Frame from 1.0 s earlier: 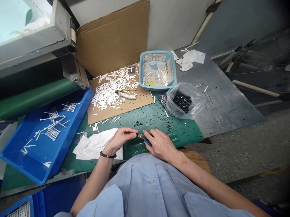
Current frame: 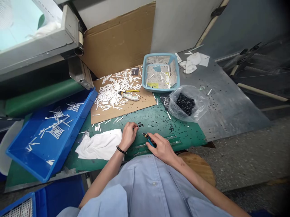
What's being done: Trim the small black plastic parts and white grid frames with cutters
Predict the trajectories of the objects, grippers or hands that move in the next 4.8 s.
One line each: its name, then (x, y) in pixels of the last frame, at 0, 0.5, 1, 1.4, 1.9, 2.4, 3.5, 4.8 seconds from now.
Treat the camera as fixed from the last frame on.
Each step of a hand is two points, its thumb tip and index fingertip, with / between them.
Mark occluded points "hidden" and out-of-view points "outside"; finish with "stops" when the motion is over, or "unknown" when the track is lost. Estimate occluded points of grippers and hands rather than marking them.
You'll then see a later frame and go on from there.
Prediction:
small black plastic part: hidden (139, 131) (140, 134) (140, 138) (140, 133) hidden hidden hidden
small black plastic part: hidden hidden hidden hidden hidden (137, 126) (136, 127) (142, 133)
left hand: (138, 127)/(138, 127) (139, 131)/(140, 129) (141, 134)/(140, 133) (141, 138)/(141, 136) (139, 134)/(140, 132) (141, 126)/(140, 125) (141, 128)/(140, 129) (142, 133)/(142, 132)

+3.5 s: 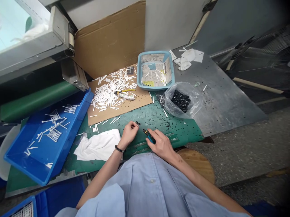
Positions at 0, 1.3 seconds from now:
small black plastic part: (133, 126) (139, 132)

